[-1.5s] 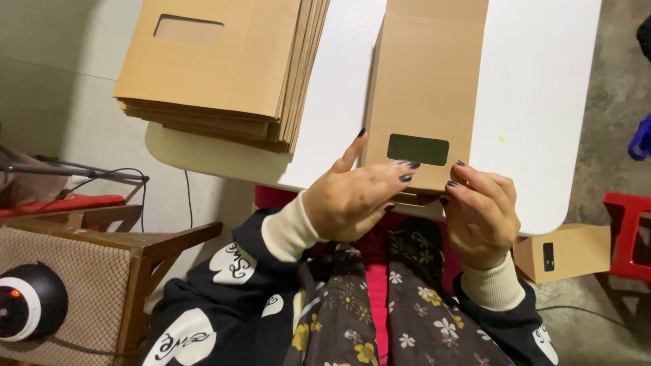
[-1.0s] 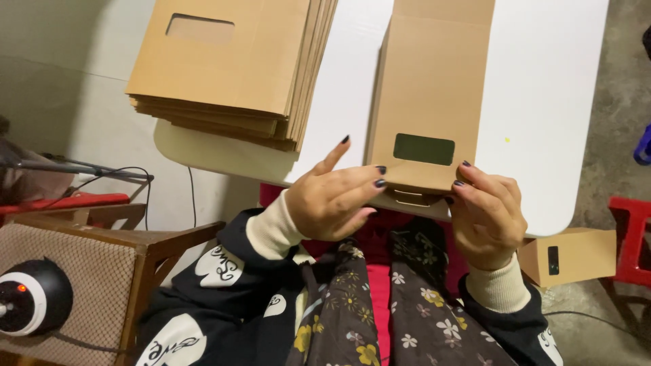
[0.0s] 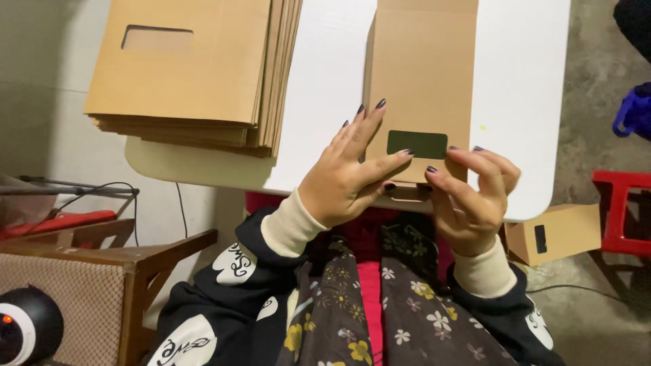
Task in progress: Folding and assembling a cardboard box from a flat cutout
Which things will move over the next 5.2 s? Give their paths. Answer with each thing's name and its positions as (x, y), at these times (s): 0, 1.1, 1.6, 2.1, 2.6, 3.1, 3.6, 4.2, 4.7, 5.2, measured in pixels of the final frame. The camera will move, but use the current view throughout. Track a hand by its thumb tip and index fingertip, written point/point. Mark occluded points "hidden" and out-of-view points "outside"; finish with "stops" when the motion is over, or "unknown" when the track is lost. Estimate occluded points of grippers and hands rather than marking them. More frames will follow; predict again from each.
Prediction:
brown cardboard box with window: (420, 95) (425, 92) (425, 93) (419, 92) (469, 91) (473, 91) (461, 87) (469, 98) (452, 101) (435, 104)
left hand: (391, 179)/(410, 153) (372, 184)/(373, 117) (378, 193)/(377, 118) (407, 213)/(387, 120) (450, 216)/(456, 147) (434, 192)/(450, 160) (425, 188)/(451, 166) (424, 194)/(413, 150) (410, 191)/(414, 126) (392, 191)/(404, 153)
right hand: (438, 173)/(431, 173) (387, 170)/(384, 174) (416, 180)/(409, 177) (442, 191)/(460, 151) (467, 196)/(495, 158) (458, 186)/(462, 176) (470, 190)/(472, 188) (486, 196)/(496, 193) (473, 201)/(502, 162) (449, 195)/(453, 181)

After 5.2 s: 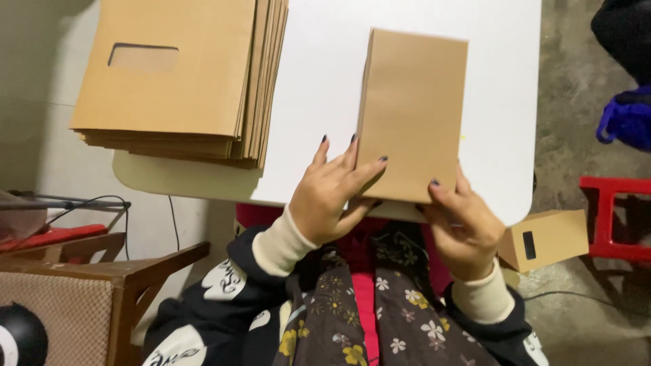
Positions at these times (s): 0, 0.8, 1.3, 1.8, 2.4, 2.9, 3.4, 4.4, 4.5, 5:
brown cardboard box with window: (413, 117) (407, 120) (403, 127) (402, 117) (420, 116) (425, 109) (424, 115) (432, 127) (423, 125) (457, 118)
left hand: (375, 201)/(384, 164) (385, 200)/(384, 200) (362, 215)/(352, 157) (373, 207)/(351, 156) (422, 206)/(435, 182) (422, 213)/(437, 182) (412, 215)/(409, 178) (393, 217)/(356, 134) (384, 198)/(354, 125) (385, 175)/(375, 112)
right hand: (431, 205)/(432, 191) (401, 202)/(400, 205) (430, 213)/(441, 186) (423, 209)/(433, 188) (447, 221)/(475, 202) (431, 207)/(435, 204) (421, 198)/(416, 202) (451, 213)/(481, 170) (442, 216)/(472, 160) (434, 182)/(453, 142)

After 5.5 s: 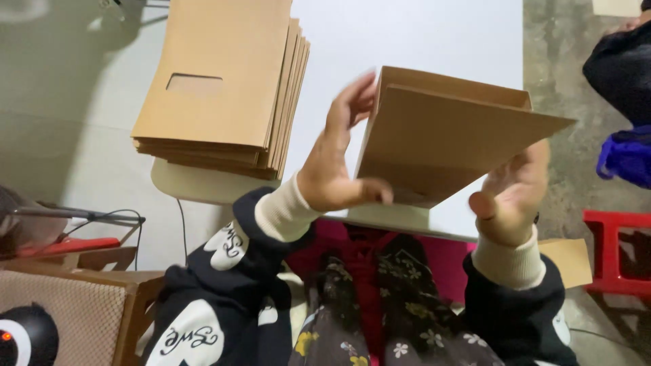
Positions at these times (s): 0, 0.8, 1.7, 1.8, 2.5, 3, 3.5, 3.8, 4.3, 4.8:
brown cardboard box with window: (448, 130) (447, 164) (433, 108) (418, 102) (396, 111) (400, 111) (398, 115) stops
left hand: (391, 212)/(371, 69) (373, 207)/(359, 157) (365, 188)/(356, 130) (369, 176)/(352, 114) (375, 185)/(381, 145) (374, 183)/(379, 147) (370, 183)/(377, 148) (355, 179)/(366, 141) (349, 179)/(353, 151) (347, 178)/(349, 164)
right hand: (464, 207)/(508, 104) (414, 213)/(426, 193) (427, 189)/(438, 145) (424, 173)/(446, 125) (414, 188)/(427, 147) (408, 184)/(418, 162) (407, 186)/(421, 166) (411, 184)/(423, 168) stops

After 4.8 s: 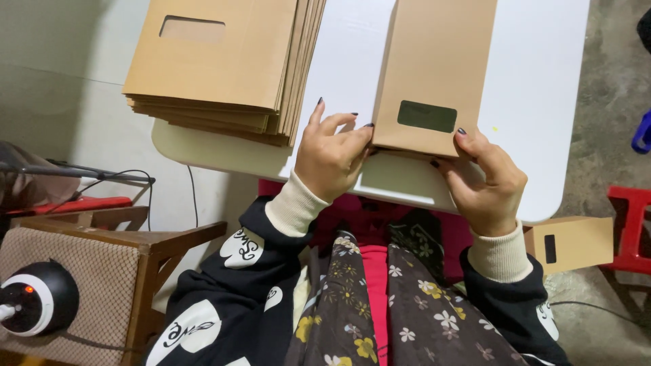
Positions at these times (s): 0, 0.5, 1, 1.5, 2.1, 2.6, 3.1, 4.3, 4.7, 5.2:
brown cardboard box with window: (434, 77) (441, 77) (438, 87) (435, 93) (435, 93) (439, 91) (435, 95) (435, 95) (417, 108) (417, 107)
left hand: (367, 146)/(370, 131) (399, 172)/(415, 104) (396, 174)/(407, 124) (396, 176)/(406, 126) (394, 181)/(405, 124) (394, 170)/(406, 138) (398, 193)/(374, 102) (361, 199)/(362, 183) (379, 190)/(377, 187) (384, 199)/(386, 186)
right hand: (444, 158)/(462, 136) (455, 160)/(467, 137) (457, 174)/(472, 148) (464, 178)/(473, 165) (461, 175)/(455, 164) (441, 175)/(449, 161) (442, 195)/(487, 135) (444, 200)/(462, 172) (431, 178)/(434, 167) (423, 200)/(424, 193)

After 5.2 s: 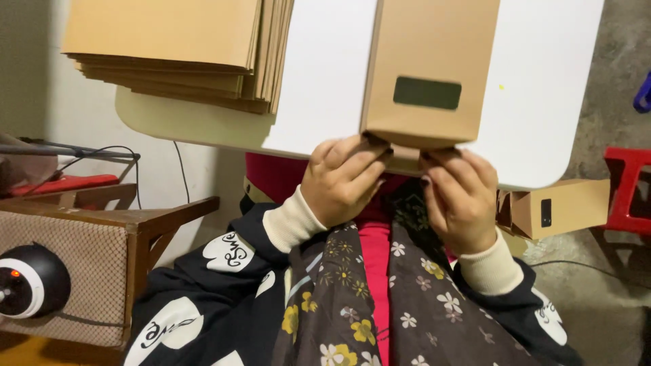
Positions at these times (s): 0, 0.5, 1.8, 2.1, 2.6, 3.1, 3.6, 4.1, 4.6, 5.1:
brown cardboard box with window: (429, 69) (434, 62) (443, 63) (444, 65) (452, 61) (485, 43) (400, 49) (411, 48) (425, 59) (432, 58)
left hand: (386, 179)/(387, 163) (394, 164)/(391, 149) (395, 167)/(390, 162) (395, 173)/(388, 164) (367, 132)/(382, 110) (421, 173)/(429, 128) (366, 135)/(320, 65) (380, 126)/(405, 99) (395, 116)/(411, 100) (394, 111)/(410, 86)
right hand: (428, 177)/(430, 170) (449, 156)/(439, 151) (429, 181)/(433, 170) (428, 179)/(428, 177) (477, 166)/(474, 153) (505, 137)/(507, 129) (419, 168)/(413, 165) (477, 128)/(489, 112) (459, 164)/(441, 151) (448, 165)/(430, 165)

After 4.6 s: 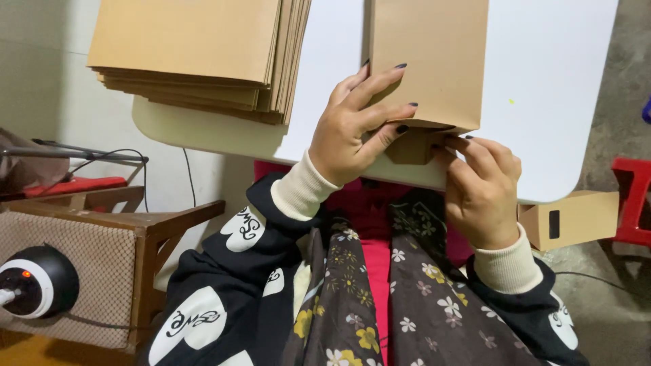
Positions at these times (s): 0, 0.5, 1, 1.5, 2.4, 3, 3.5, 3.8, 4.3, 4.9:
brown cardboard box with window: (425, 69) (433, 67) (433, 71) (434, 72) (432, 76) (439, 59) (442, 53) (443, 50) (443, 49) (441, 34)
left hand: (397, 122)/(413, 107) (396, 118)/(411, 94) (376, 116)/(409, 94) (364, 128)/(413, 84) (369, 130)/(412, 85) (398, 133)/(419, 84) (393, 114)/(422, 93) (389, 128)/(420, 98) (397, 115)/(419, 97) (398, 123)/(419, 94)
right hand: (459, 170)/(442, 156) (448, 170)/(431, 170) (407, 164)/(382, 146) (409, 167)/(387, 141) (447, 169)/(425, 166) (442, 141)/(454, 108) (435, 158)/(450, 112) (438, 125)/(453, 112) (454, 133)/(462, 116) (460, 131)/(473, 99)

